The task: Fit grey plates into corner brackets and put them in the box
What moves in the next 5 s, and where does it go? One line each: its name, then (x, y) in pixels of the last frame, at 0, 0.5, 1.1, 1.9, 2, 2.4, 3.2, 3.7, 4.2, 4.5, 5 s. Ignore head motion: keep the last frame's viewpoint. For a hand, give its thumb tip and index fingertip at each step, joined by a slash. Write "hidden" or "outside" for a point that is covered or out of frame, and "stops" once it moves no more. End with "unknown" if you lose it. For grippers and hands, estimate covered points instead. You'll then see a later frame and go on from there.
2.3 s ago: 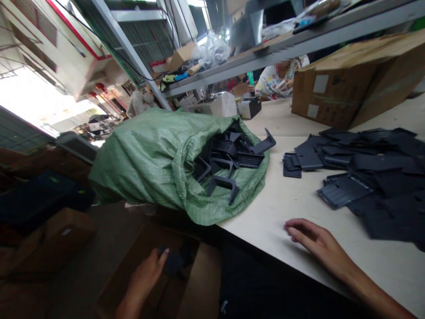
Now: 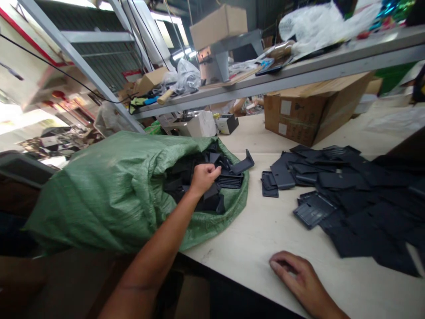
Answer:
green woven sack: (126, 191) (126, 191) (126, 191) (138, 181) (139, 181) (135, 184) (169, 193) stops
grey ribbed corner bracket: (211, 197) (225, 196) (267, 237) (280, 248) (282, 248) (276, 249) (282, 249) (255, 255) (242, 256) (244, 264) (237, 252)
grey plate with keyhole: (313, 210) (313, 210) (313, 210) (313, 210) (313, 210) (313, 210) (313, 210) (313, 210) (313, 207) (298, 199) (286, 231)
left hand: (221, 167)/(212, 179) (211, 162)/(206, 181) (213, 183)/(217, 192) (81, 216)/(114, 203) (69, 220)/(105, 204) (114, 202)/(124, 197) (192, 212)/(193, 217) (249, 233)/(268, 233) (245, 237)/(259, 237) (255, 246)/(267, 249) (232, 222)/(258, 240)
right hand: (272, 261)/(270, 266) (270, 256)/(267, 246) (256, 247)/(252, 242) (272, 258)/(270, 251) (276, 260)/(273, 250) (268, 256)/(267, 252) (268, 251)/(269, 255) (252, 252)/(248, 251) (306, 223)/(300, 218) (307, 218)/(300, 215) (304, 247)/(304, 251)

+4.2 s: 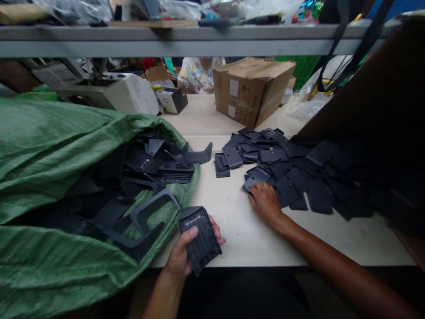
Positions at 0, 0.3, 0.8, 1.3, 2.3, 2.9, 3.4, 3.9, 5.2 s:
grey ribbed corner bracket: (200, 239) (207, 243) (196, 236) (206, 232) (201, 220) (198, 219) (203, 215) (203, 222) (226, 231)
grey plate with keyhole: (256, 181) (245, 176) (236, 207) (233, 203) (209, 214) (209, 215) (218, 228) (213, 230) (230, 219)
left hand: (197, 228)/(212, 222) (208, 232)/(221, 230) (181, 215)/(212, 223) (182, 207)/(208, 206) (185, 198)/(213, 197) (190, 201)/(212, 196) (194, 195)/(214, 190) (195, 195)/(199, 202) (212, 210)/(216, 218)
right hand: (251, 195)/(246, 192) (252, 192)/(247, 190) (250, 216)/(250, 219) (237, 216)/(235, 201) (212, 237)/(210, 214) (212, 240)/(212, 211) (212, 217)/(211, 214) (205, 230)/(206, 215) (221, 200)/(233, 212)

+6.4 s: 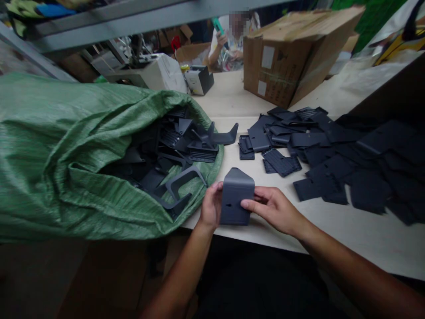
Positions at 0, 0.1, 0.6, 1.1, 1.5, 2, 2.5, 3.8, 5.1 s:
grey ribbed corner bracket: (237, 182) (230, 192) (233, 200) (228, 203) (238, 207) (244, 211) (247, 191) (147, 299) hidden
grey plate with keyhole: (236, 204) (234, 212) (239, 214) (238, 215) (246, 208) (248, 201) (246, 207) (154, 312) hidden
grey ribbed corner bracket: (173, 207) (173, 207) (173, 207) (173, 207) (173, 207) (173, 207) (173, 207) (173, 207) (165, 192)
left hand: (219, 181)/(231, 188) (222, 179)/(237, 183) (231, 187)/(235, 186) (224, 185)/(228, 187) (224, 187)/(228, 192) (231, 191)/(226, 203) (225, 190)/(235, 195) (150, 279)/(161, 281) (158, 201)/(167, 195)
right hand: (240, 203)/(238, 203) (238, 214)/(236, 213) (239, 207)/(235, 210) (238, 208)/(233, 204) (250, 197)/(249, 208) (258, 186)/(257, 182) (253, 213)/(247, 216) (248, 229)/(244, 225) (244, 224)/(245, 221)

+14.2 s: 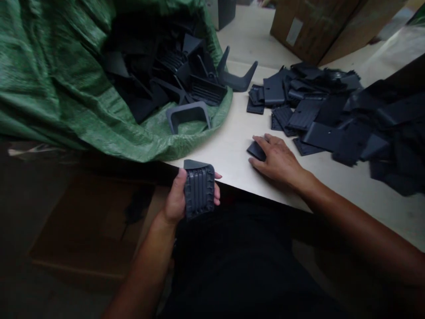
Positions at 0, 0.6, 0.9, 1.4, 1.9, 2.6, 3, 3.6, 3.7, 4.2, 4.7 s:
grey ribbed corner bracket: (199, 189) (214, 179) (209, 176) (204, 172) (211, 170) (211, 191) (220, 198) (225, 188) (212, 169) (215, 161) (202, 180)
grey plate with keyhole: (258, 151) (239, 169) (224, 178) (217, 176) (222, 191) (225, 204) (228, 197) (231, 179) (217, 161) (212, 178) (207, 197)
left hand: (178, 166)/(218, 177) (187, 157)/(218, 153) (195, 155)/(223, 155) (197, 159)/(220, 154) (199, 159)/(227, 151) (218, 165)/(216, 178) (218, 168)/(202, 187) (209, 167)/(209, 180) (191, 156)/(197, 167) (182, 158)/(201, 165) (199, 170)/(206, 166)
right hand: (253, 159)/(255, 137) (239, 189)/(239, 157) (223, 197)/(223, 167) (216, 197)/(219, 167) (220, 176)/(215, 174) (214, 204)/(220, 201) (228, 181)/(231, 188) (232, 148)/(239, 159) (242, 137)/(246, 146) (217, 181)/(219, 189) (207, 187)/(202, 190)

